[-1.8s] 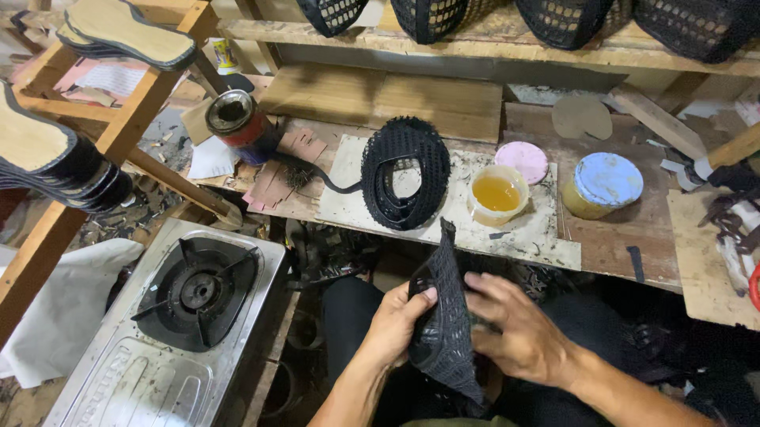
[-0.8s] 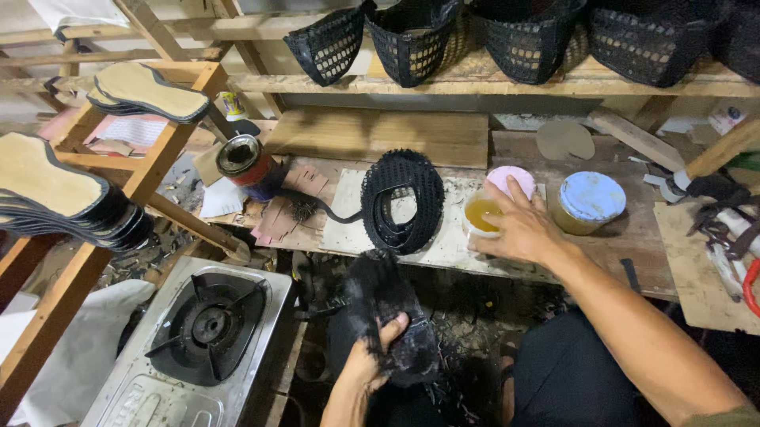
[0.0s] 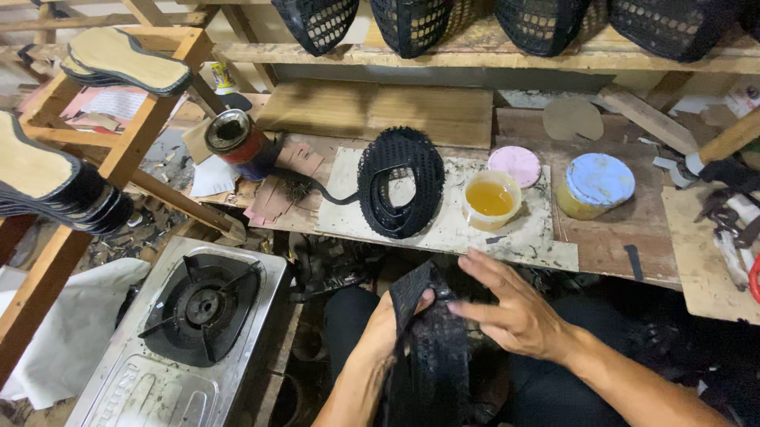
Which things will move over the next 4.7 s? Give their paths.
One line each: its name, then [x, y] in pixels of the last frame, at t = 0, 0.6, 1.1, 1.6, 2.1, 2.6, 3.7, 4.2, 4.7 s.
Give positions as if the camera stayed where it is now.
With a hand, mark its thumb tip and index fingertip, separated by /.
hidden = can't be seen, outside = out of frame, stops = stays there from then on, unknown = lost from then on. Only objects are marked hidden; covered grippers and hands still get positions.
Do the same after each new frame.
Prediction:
black mesh shoe upper: [427, 346] [414, 312] [375, 317] [413, 316] [407, 315] [406, 319] [413, 323] [412, 324] [399, 318]
left hand: [431, 290]/[439, 286] [368, 260]/[374, 246] [367, 252]/[379, 253] [402, 257]/[420, 249] [397, 250]/[413, 244] [385, 244]/[404, 241] [426, 279]/[443, 269] [421, 276]/[437, 270] [402, 264]/[417, 259]
right hand: [483, 319]/[454, 306] [476, 251]/[465, 226] [471, 228]/[478, 225] [466, 277]/[442, 254] [467, 286]/[441, 276] [447, 304]/[436, 269] [474, 296]/[448, 272] [482, 299]/[453, 285] [463, 310]/[449, 282]

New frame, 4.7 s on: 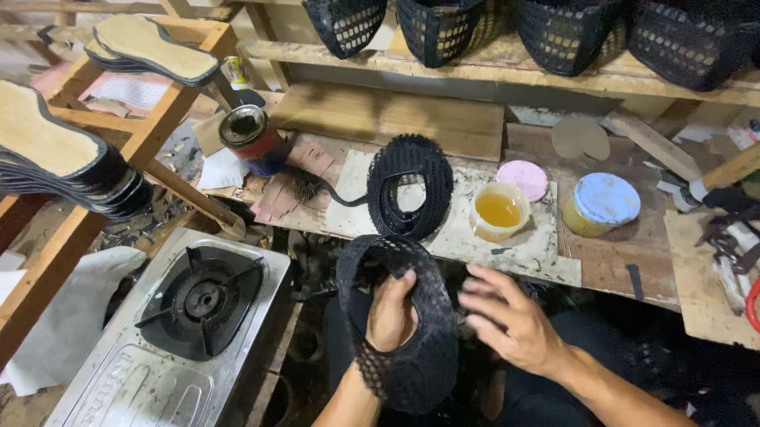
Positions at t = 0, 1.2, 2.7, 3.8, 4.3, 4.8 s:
black mesh shoe upper: [406, 329] [412, 339] [384, 338] [396, 337] [385, 344] [384, 342]
left hand: [412, 274]/[427, 270] [436, 320]/[448, 325] [425, 321]/[440, 331] [441, 317]/[453, 327] [438, 319]/[449, 312] [434, 329]/[449, 315]
right hand: [472, 325]/[460, 296] [487, 324]/[457, 305] [489, 245]/[498, 243] [488, 320]/[471, 315] [483, 261]/[483, 238] [485, 315]/[459, 302]

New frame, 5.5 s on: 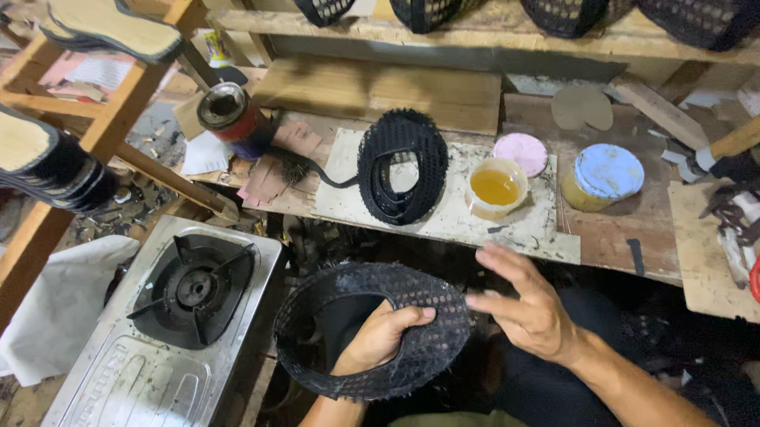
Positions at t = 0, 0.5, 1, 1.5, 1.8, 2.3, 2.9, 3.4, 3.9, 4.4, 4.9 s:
black mesh shoe upper: [374, 332] [368, 339] [365, 333] [366, 340] [372, 343] [394, 327] [412, 324] [414, 326] [408, 319] [414, 316] [420, 313]
left hand: [430, 314]/[446, 302] [414, 298]/[425, 296] [413, 300]/[427, 289] [416, 306]/[432, 298] [422, 317]/[440, 303] [382, 269]/[391, 277] [411, 273]/[429, 259] [418, 275]/[429, 266] [413, 276]/[417, 267] [425, 282]/[433, 264] [431, 272]/[437, 256]
right hand: [485, 303]/[464, 295] [498, 225]/[499, 204] [469, 314]/[443, 293] [481, 321]/[455, 310] [478, 309]/[448, 291] [470, 223]/[484, 183] [462, 293]/[443, 264] [478, 281]/[452, 263] [492, 219]/[497, 201] [465, 283]/[443, 258] [481, 283]/[453, 269]

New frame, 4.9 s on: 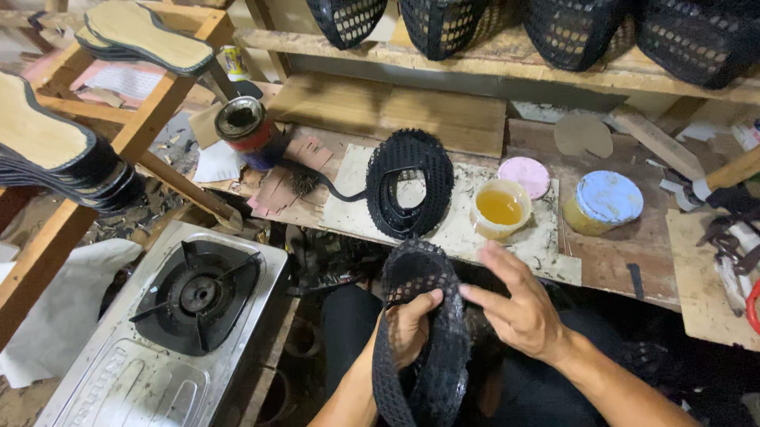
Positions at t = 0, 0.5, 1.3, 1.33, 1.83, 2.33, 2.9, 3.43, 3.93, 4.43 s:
black mesh shoe upper: [424, 334] [396, 307] [403, 264] [418, 264] outside outside outside stops
black mesh shoe upper: [410, 181] [410, 181] [410, 181] [410, 181] [410, 181] [410, 181] [410, 181] [383, 215] [396, 273] [349, 279]
left hand: [436, 293]/[443, 278] [387, 261]/[395, 259] [429, 251]/[424, 233] [434, 256]/[430, 231] [448, 297]/[445, 279] [443, 293]/[440, 280] [421, 262]/[413, 237] [391, 259]/[390, 260] [425, 316]/[398, 284] [364, 256]/[374, 269]
right hand: [485, 307]/[459, 292] [456, 378]/[478, 298] [487, 314]/[530, 264] [501, 309]/[546, 260] outside outside [667, 183]/[716, 138] [544, 292]/[550, 262] [480, 227]/[495, 195] [487, 262]/[493, 258]

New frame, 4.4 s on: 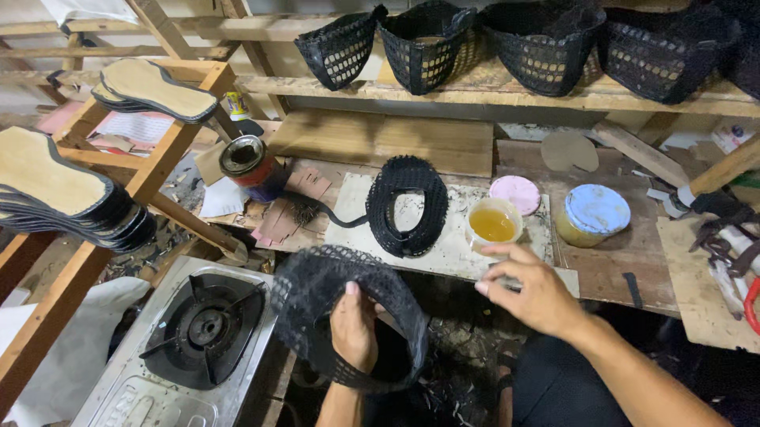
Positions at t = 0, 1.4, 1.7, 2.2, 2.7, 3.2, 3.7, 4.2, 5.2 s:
black mesh shoe upper: [350, 312] [408, 344] [405, 337] [407, 331] [408, 328] [410, 332] [411, 328] [405, 330] [407, 312]
left hand: [362, 289]/[373, 301] [435, 324]/[452, 318] [421, 308]/[435, 308] [425, 316]/[418, 327] [427, 309]/[423, 318] [434, 312]/[444, 314] [427, 298]/[432, 303] [430, 320]/[437, 322] [438, 308]/[451, 305]
right hand: [484, 289]/[490, 284] [479, 334]/[456, 324] [470, 333]/[449, 321] [464, 256]/[475, 226] [473, 326]/[460, 299] [483, 332]/[458, 319] [478, 323]/[453, 321] [480, 267]/[483, 241] [482, 337]/[461, 320]

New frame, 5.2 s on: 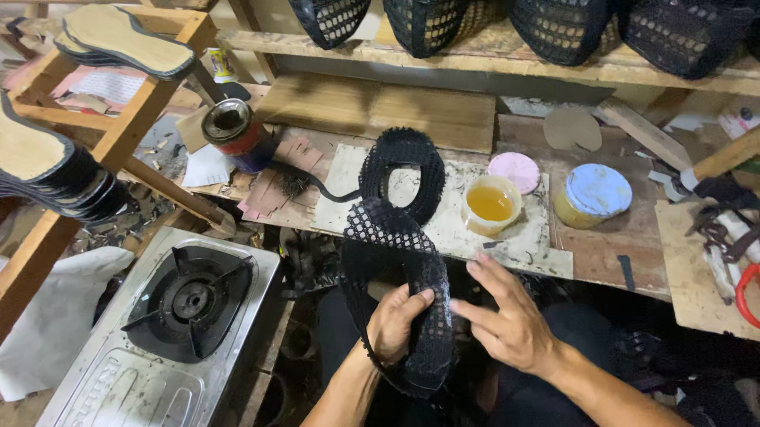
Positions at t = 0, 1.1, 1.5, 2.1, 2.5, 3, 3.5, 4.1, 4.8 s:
black mesh shoe upper: [398, 294] [378, 326] [377, 302] [408, 307] [420, 306] [401, 338] [417, 332] [411, 316] [399, 320]
left hand: [430, 292]/[444, 290] [408, 303]/[414, 305] [406, 293]/[416, 294] [425, 284]/[441, 281] [419, 280]/[433, 272] [395, 284]/[398, 271] [407, 277]/[418, 264] [370, 259]/[372, 243] [386, 246]/[396, 244]
right hand: [475, 323]/[454, 306] [464, 236]/[476, 205] [473, 264]/[473, 255] [469, 316]/[451, 300] [468, 320]/[453, 323] [493, 249]/[488, 228] [462, 317]/[435, 294] [480, 260]/[462, 246] [466, 275]/[461, 247]

